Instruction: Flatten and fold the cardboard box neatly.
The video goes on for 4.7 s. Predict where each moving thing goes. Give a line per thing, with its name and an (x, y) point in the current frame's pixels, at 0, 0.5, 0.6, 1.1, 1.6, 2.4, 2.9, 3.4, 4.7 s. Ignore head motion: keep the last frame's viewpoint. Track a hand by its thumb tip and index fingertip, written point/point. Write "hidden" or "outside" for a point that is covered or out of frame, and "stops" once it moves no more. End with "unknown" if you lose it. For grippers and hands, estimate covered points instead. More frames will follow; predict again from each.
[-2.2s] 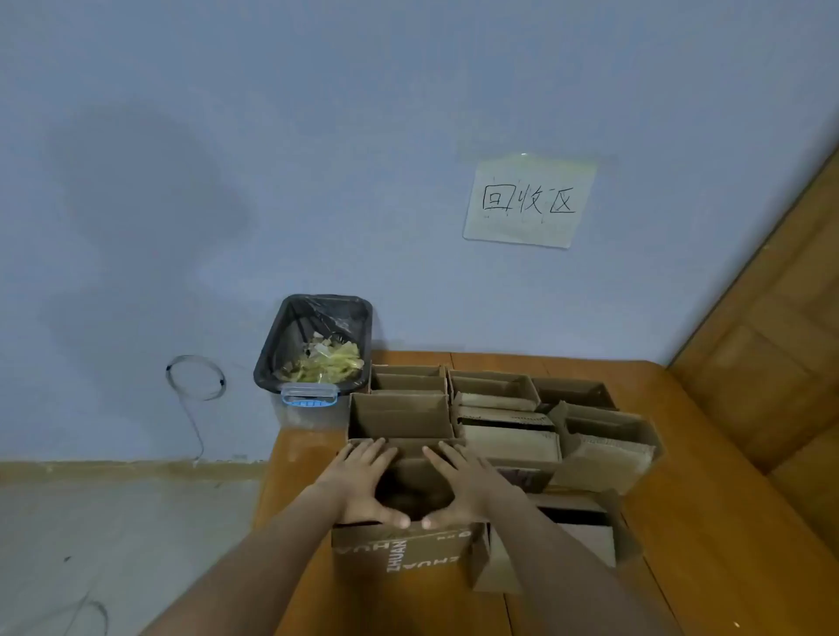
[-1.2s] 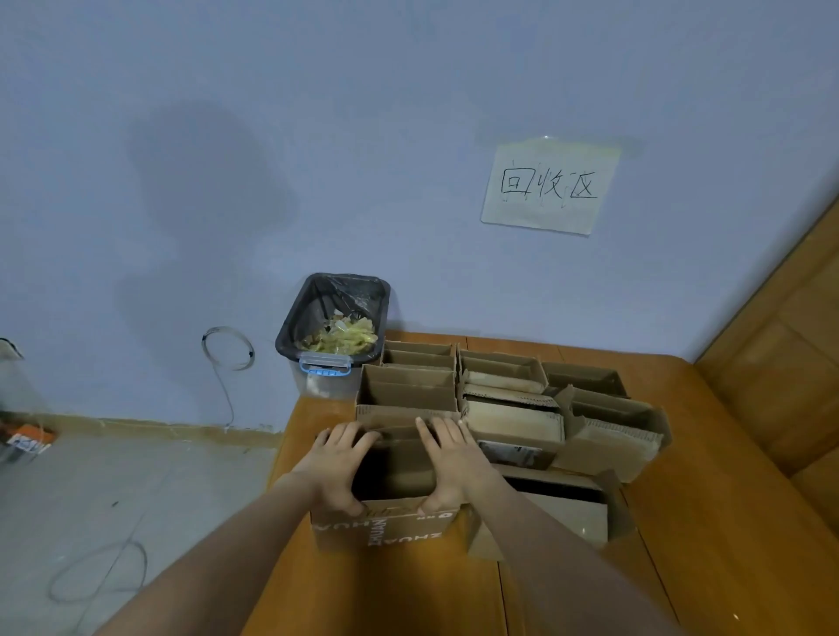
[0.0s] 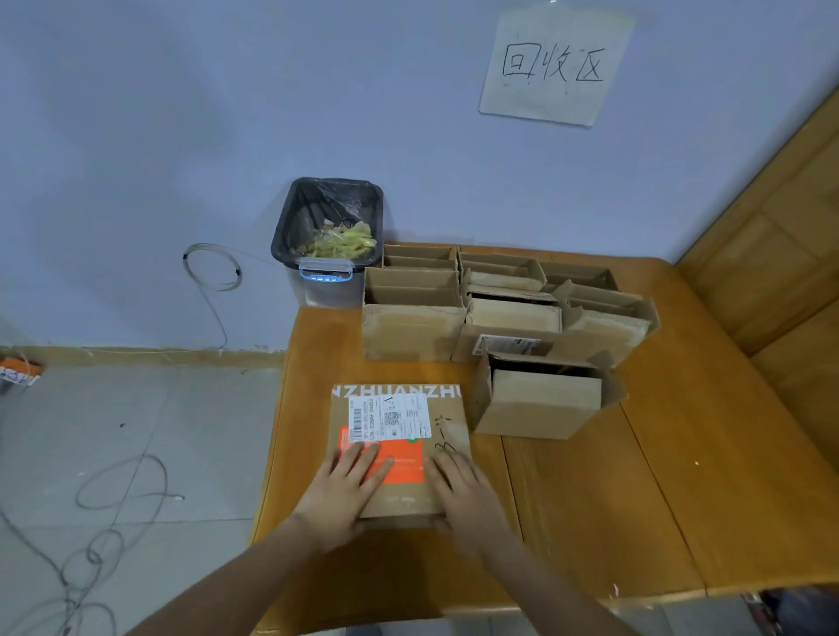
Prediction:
brown cardboard box with orange label: (399, 451) (388, 460) (384, 460) (384, 463) (383, 463) (378, 394) (373, 413) stops
left hand: (372, 523)/(388, 448) (365, 538)/(366, 488) (366, 537)/(363, 490) (369, 447)/(351, 395) (375, 444)/(354, 392) (399, 407)/(422, 358) (378, 390)/(385, 382) (380, 400)/(387, 390) (379, 403)/(389, 389)
right hand: (429, 532)/(429, 467) (403, 535)/(410, 487) (395, 529)/(406, 487) (376, 448)/(380, 386) (371, 455)/(370, 385) (408, 404)/(431, 357) (414, 447)/(413, 437) (415, 429)/(403, 406) (408, 444)/(401, 430)

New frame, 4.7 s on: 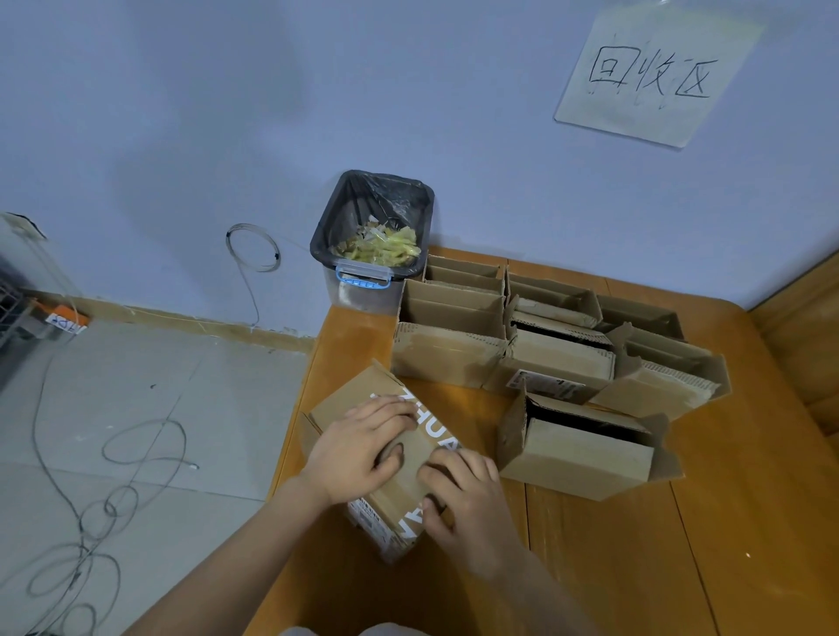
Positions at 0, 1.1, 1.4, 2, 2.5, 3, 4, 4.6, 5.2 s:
right hand: (425, 499)/(419, 480) (413, 511)/(408, 486) (415, 509)/(411, 491) (414, 506)/(417, 496) (421, 502)/(414, 493) (433, 483)/(410, 466) (420, 488)/(413, 484) (443, 485)/(442, 494) (472, 487)/(464, 503)

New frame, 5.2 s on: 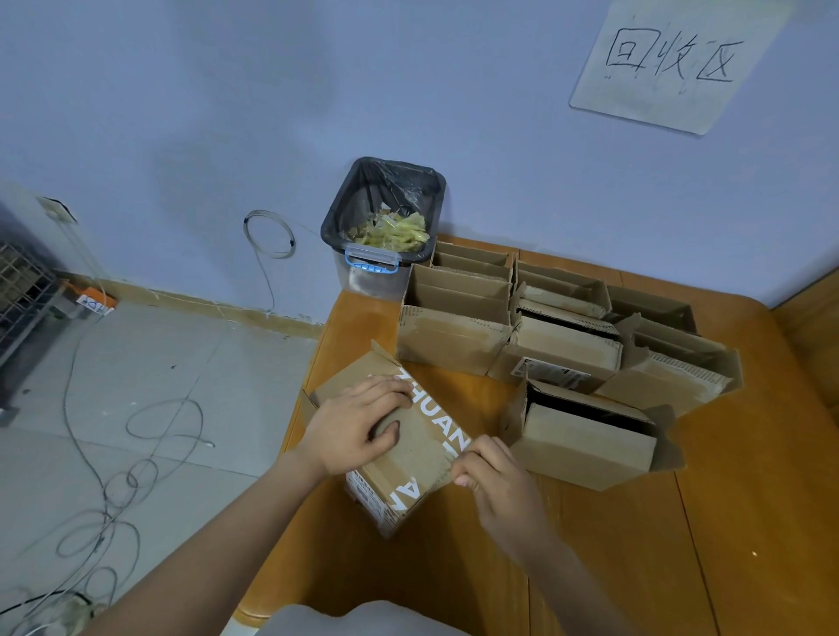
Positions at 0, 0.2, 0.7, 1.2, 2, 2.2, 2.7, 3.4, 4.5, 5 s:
brown cardboard box with orange label: (388, 437) (386, 434) (384, 434) (383, 435) (420, 456) (455, 470) (444, 464) (440, 471) (448, 469) (447, 468)
left hand: (398, 424)/(406, 408) (396, 422)/(404, 406) (395, 420)/(403, 403) (392, 416)/(401, 402) (452, 458)/(475, 380) (447, 452)/(471, 384) (402, 443)/(412, 392) (422, 509)/(430, 407) (427, 498)/(435, 404) (426, 501)/(435, 406)
right hand: (464, 461)/(457, 478) (468, 464)/(461, 486) (457, 479)/(455, 433) (451, 477)/(421, 467) (459, 416)/(441, 421) (465, 423)/(435, 415) (447, 439)/(420, 428) (438, 461)/(426, 460) (420, 441)/(418, 428) (443, 445)/(437, 448)

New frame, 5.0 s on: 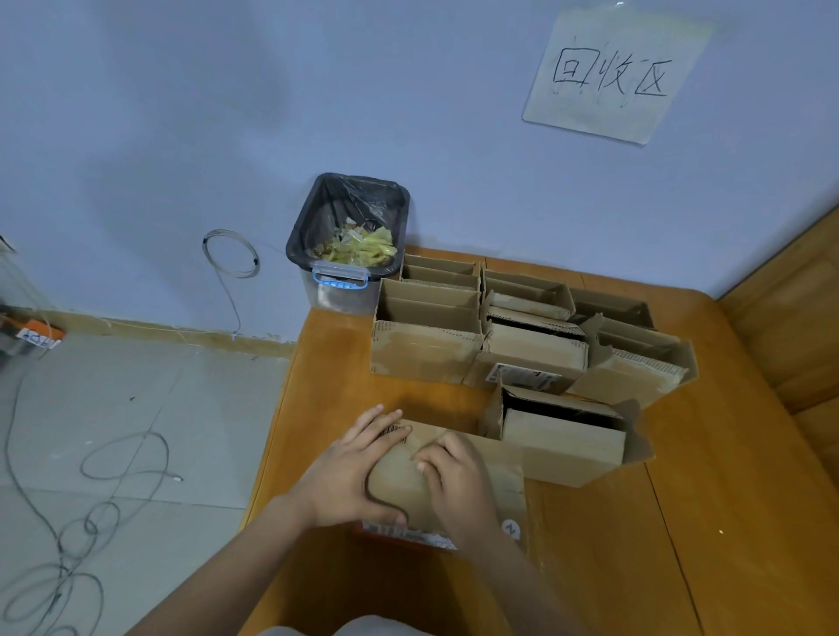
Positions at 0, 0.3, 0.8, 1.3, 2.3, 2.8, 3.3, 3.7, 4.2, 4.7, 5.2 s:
brown cardboard box with orange label: (430, 483) (430, 487) (430, 486) (430, 489) (432, 485) (436, 485) (436, 485) (432, 478) (426, 481) (401, 480) (386, 468)
left hand: (412, 519)/(414, 421) (412, 520)/(413, 422) (413, 520)/(412, 422) (435, 524)/(410, 416) (436, 517)/(411, 411) (435, 519)/(410, 409) (441, 524)/(420, 413) (435, 530)/(424, 420) (419, 539)/(418, 430) (378, 533)/(381, 424) (418, 537)/(408, 408)
right hand: (424, 459)/(418, 463) (427, 459)/(418, 460) (414, 459)/(417, 459) (417, 451)/(415, 448) (425, 497)/(412, 452) (468, 507)/(449, 472) (430, 513)/(417, 467) (435, 523)/(423, 470) (447, 534)/(432, 482) (462, 532)/(440, 495) (400, 523)/(386, 469)

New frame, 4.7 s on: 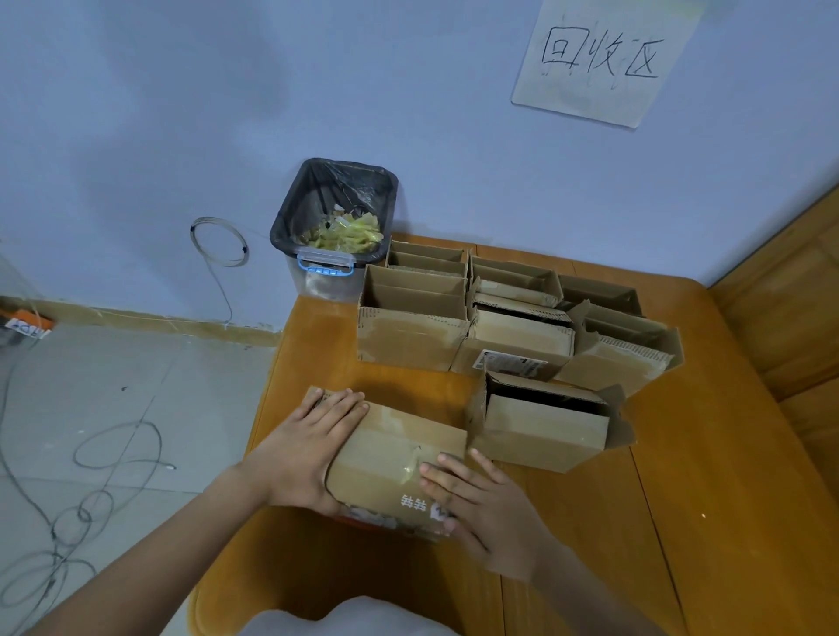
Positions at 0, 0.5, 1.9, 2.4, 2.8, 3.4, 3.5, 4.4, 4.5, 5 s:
brown cardboard box with orange label: (380, 464) (365, 452) (366, 452) (367, 452) (367, 452) (366, 455) (366, 453) (343, 435) (342, 435) (332, 429)
left hand: (356, 516)/(362, 409) (396, 520)/(388, 392) (395, 512)/(390, 396) (393, 513)/(388, 399) (390, 510)/(388, 396) (386, 521)/(390, 399) (402, 527)/(413, 401) (410, 497)/(419, 387) (410, 495)/(416, 385) (397, 481)/(403, 368)
right hand: (439, 515)/(420, 478) (378, 506)/(366, 453) (408, 493)/(392, 443) (434, 496)/(419, 448) (453, 505)/(443, 452) (456, 519)/(446, 467) (452, 516)/(443, 462) (420, 462)/(412, 416) (419, 461)/(412, 416) (420, 451)/(412, 415)

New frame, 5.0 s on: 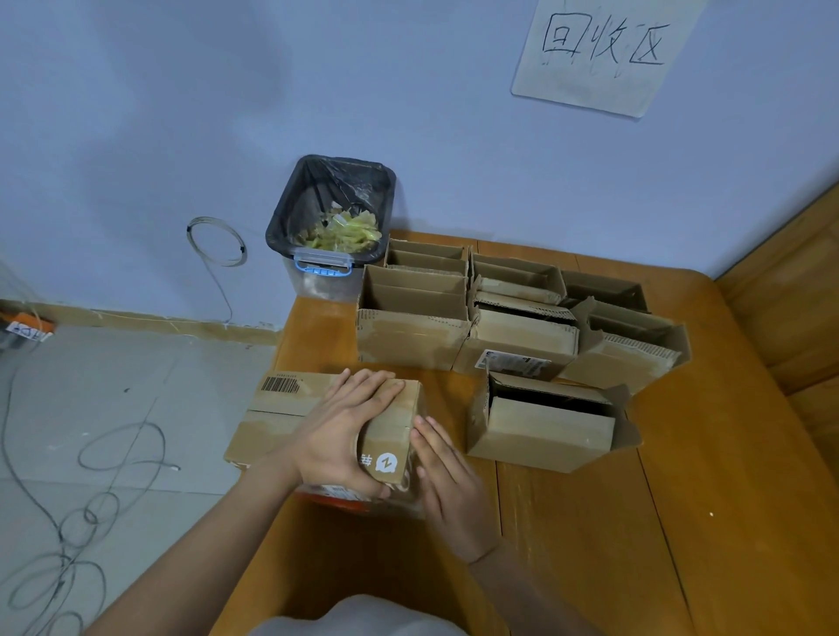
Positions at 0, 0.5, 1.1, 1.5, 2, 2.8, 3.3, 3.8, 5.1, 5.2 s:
brown cardboard box with orange label: (330, 439) (331, 438) (330, 436) (328, 433) (329, 434) (323, 408) (336, 384) (332, 353) stops
strip of clear packing tape: hidden (416, 452) (427, 442) (423, 436) (419, 429) (466, 403) (449, 356) (423, 267) hidden hidden
left hand: (398, 492)/(403, 374) (392, 492)/(400, 375) (397, 487)/(402, 369) (394, 480)/(396, 365) (397, 482)/(399, 366) (385, 440)/(382, 334) (401, 422)/(411, 332) (403, 398)/(408, 316) (398, 381)/(410, 315) (398, 382)/(410, 317)
right hand: (421, 460)/(412, 423) (421, 450)/(424, 450) (441, 433)/(431, 432) (422, 434)/(418, 425) (425, 434)/(423, 430) (464, 416)/(471, 407) (431, 364)/(451, 362) (416, 268)/(417, 267) (394, 199)/(389, 212) (399, 215)/(394, 233)

